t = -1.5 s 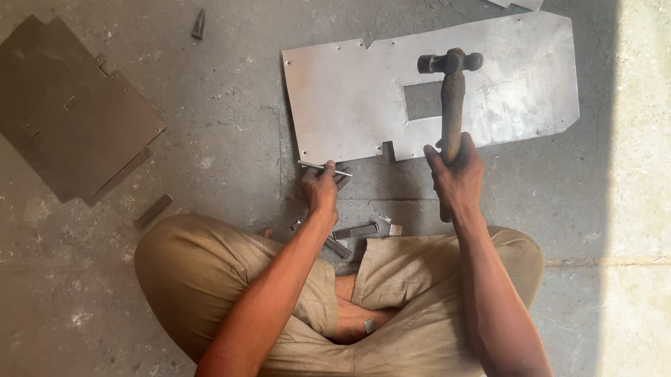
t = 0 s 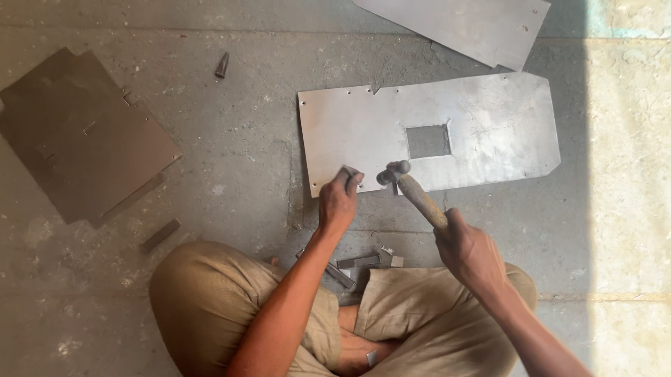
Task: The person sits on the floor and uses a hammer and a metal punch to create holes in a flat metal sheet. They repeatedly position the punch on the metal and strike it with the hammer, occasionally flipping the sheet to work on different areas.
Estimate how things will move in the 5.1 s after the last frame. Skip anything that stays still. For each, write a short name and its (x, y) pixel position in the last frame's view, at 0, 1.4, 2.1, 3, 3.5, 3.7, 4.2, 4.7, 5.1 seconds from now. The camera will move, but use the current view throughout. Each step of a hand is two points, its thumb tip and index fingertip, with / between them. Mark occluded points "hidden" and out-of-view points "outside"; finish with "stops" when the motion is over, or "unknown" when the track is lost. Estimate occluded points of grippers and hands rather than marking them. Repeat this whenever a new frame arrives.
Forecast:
ball-peen hammer with wooden handle: (418, 198) (396, 239) (514, 221) (442, 201) (413, 204) (446, 199) (406, 205) (396, 197) (390, 202)
silver metal sheet with square cutout: (428, 133) hidden (282, 147) stops
thin shiny metal punch: (349, 173) hidden (335, 257) stops
right hand: (436, 228)/(447, 221) (384, 249)/(391, 255) (484, 217)/(500, 200) (458, 218)/(471, 210) (436, 225)/(444, 214) (437, 216)/(451, 208) (423, 224)/(432, 215) (407, 221)/(420, 213) (399, 223)/(411, 213)

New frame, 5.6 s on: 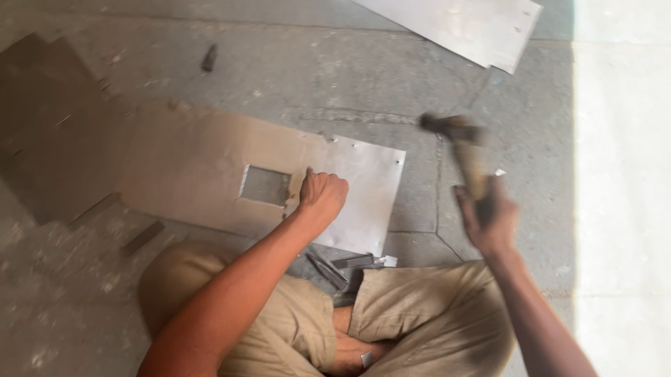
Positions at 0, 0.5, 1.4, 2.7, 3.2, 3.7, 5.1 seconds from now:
ball-peen hammer with wooden handle: (471, 165) (442, 181) (397, 154) (424, 157) (500, 142) (496, 143) (432, 173)
silver metal sheet with square cutout: (259, 178) (253, 186) (263, 176) (259, 172) (238, 146) (276, 151) (288, 140)
left hand: (335, 190)/(338, 186) (346, 191)/(362, 168) (368, 189)/(374, 173) (330, 148)/(324, 121) (285, 131)/(282, 102) (334, 181)/(329, 170) (374, 146)/(365, 93)
right hand: (460, 189)/(475, 187) (447, 201)/(461, 198) (407, 179)/(422, 174) (416, 183)/(431, 189) (475, 161)/(476, 176) (471, 163)/(477, 176) (437, 198)/(449, 189)

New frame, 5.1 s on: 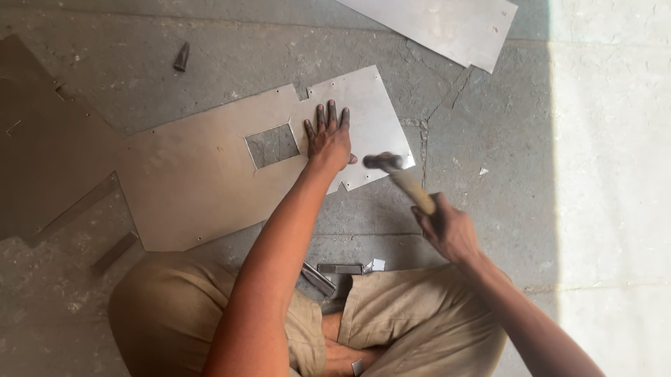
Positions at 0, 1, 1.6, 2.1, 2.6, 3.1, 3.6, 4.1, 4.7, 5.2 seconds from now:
ball-peen hammer with wooden handle: (412, 188) (449, 171) (452, 164) (441, 161) (416, 161) (381, 155) (349, 155) (338, 149) (345, 154) (432, 158)
silver metal sheet with square cutout: (266, 157) (266, 157) (262, 168) (253, 191) (254, 191) (254, 191) (254, 191) (254, 191) (254, 191) (240, 196)
left hand: (354, 161)/(344, 109) (352, 160)/(345, 105) (344, 191)/(346, 131) (330, 225)/(344, 167) (333, 224)/(348, 166) (332, 227)/(347, 168) (332, 224)/(346, 167) (332, 226)/(345, 171) (331, 224)/(342, 172) (258, 167)/(248, 129)
right hand: (418, 213)/(429, 204) (452, 192)/(469, 191) (453, 191)/(470, 189) (436, 182)/(454, 182) (417, 186)/(436, 185) (383, 185)/(399, 182) (360, 181)/(376, 177) (350, 171)/(366, 168) (362, 176)/(376, 172) (426, 183)/(437, 189)

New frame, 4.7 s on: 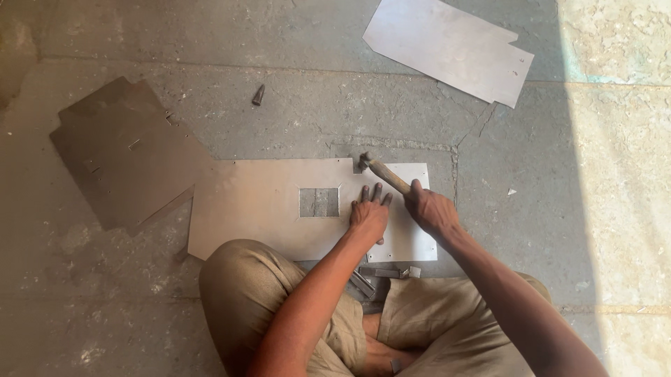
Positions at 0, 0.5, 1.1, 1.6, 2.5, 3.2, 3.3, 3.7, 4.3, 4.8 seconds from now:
ball-peen hammer with wooden handle: (391, 178) (469, 185) (504, 179) (556, 176) (500, 169) (457, 192) (453, 195) (490, 216) (438, 214) (406, 229)
silver metal sheet with square cutout: (311, 209) (301, 211) (311, 197) (404, 156) (421, 174) stops
thin shiny metal punch: (363, 279) (363, 279) (363, 279) (363, 279) (360, 288) (337, 252) stops
thick dark steel punch: (361, 285) (361, 285) (361, 285) (361, 285) (367, 276) (347, 206) (346, 205) (346, 205) (346, 208) (351, 210)
left hand: (377, 240)/(388, 195) (318, 188)/(312, 157) (324, 170)/(311, 145) (411, 185)/(413, 181) (338, 291)/(337, 284) (351, 211)/(344, 204) (349, 210)/(342, 203) (349, 211)/(342, 207) (345, 214)/(338, 211) (345, 218)/(338, 216)
right hand: (406, 196)/(418, 193) (464, 207)/(475, 214) (489, 197)/(493, 210) (529, 192)/(536, 197) (483, 190)/(493, 203) (443, 222)/(455, 228) (441, 227)/(452, 233) (451, 234)/(466, 221) (438, 246)/(454, 244) (418, 251)/(428, 239)

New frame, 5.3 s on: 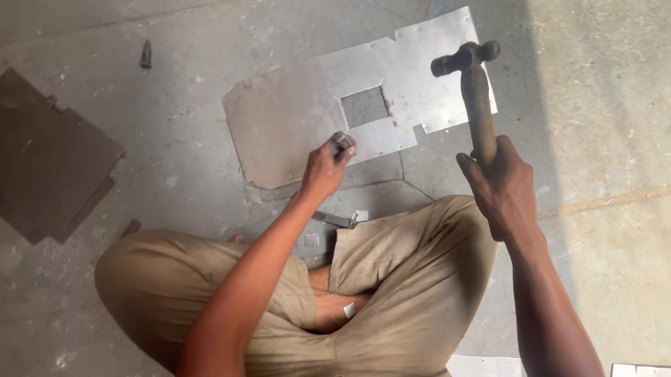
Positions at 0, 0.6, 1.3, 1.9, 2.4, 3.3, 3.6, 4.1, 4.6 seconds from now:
ball-peen hammer with wooden handle: (478, 110) (561, 92) (473, 70) (477, 51) (456, 49) (461, 74) (487, 80) (486, 96) (524, 30)
silver metal sheet with square cutout: (363, 101) (363, 101) (363, 101) (370, 118) (372, 134) (372, 134) (372, 134) (340, 144) (333, 149)
thick dark steel punch: (342, 143) (391, 132) (352, 64) (346, 50) (359, 73) (377, 82) (390, 89) (348, 95) (362, 106)
left hand: (353, 148)/(348, 146) (400, 137)/(389, 132) (365, 74)/(353, 78) (351, 55)/(340, 58) (370, 79)/(360, 79) (389, 87)/(381, 89) (399, 92)/(392, 96) (357, 101)/(353, 102) (371, 112)/(360, 111)
right hand: (458, 161)/(477, 162) (518, 149)/(539, 145) (450, 116)/(465, 112) (449, 81)/(459, 86) (435, 88)/(447, 90) (452, 114)/(469, 108) (477, 122)/(492, 119) (473, 126)/(487, 125) (483, 86)/(503, 83)

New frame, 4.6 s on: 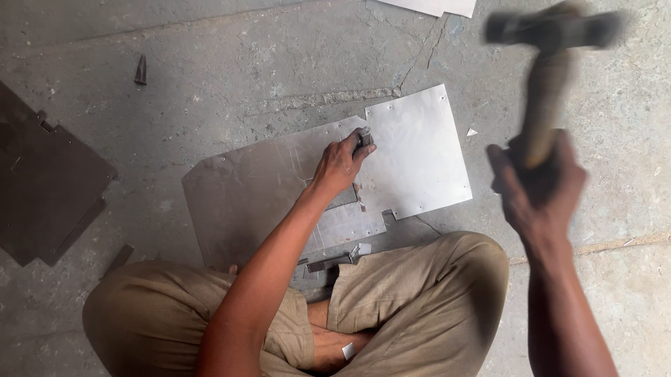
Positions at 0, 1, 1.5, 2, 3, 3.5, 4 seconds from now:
ball-peen hammer with wooden handle: (545, 94) (410, 121) (455, 102) (433, 104) (391, 160) (398, 202) (406, 197)
silver metal sheet with square cutout: (330, 183) (329, 185) (371, 171) (426, 165) stops
thick dark steel punch: (363, 139) (160, 176) (193, 156) (306, 102) (310, 153) (307, 162) (314, 179)
left hand: (372, 147)/(360, 143) (173, 164)/(173, 184) (211, 149)/(215, 164) (316, 108)/(310, 102) (318, 156)/(315, 153) (316, 163)/(312, 159) (323, 183)/(317, 178)
right hand: (495, 150)/(517, 147) (417, 153)/(426, 134) (454, 136)/(464, 122) (417, 139)/(436, 135) (383, 201)/(402, 190) (385, 248)/(404, 233) (388, 245)/(408, 232)

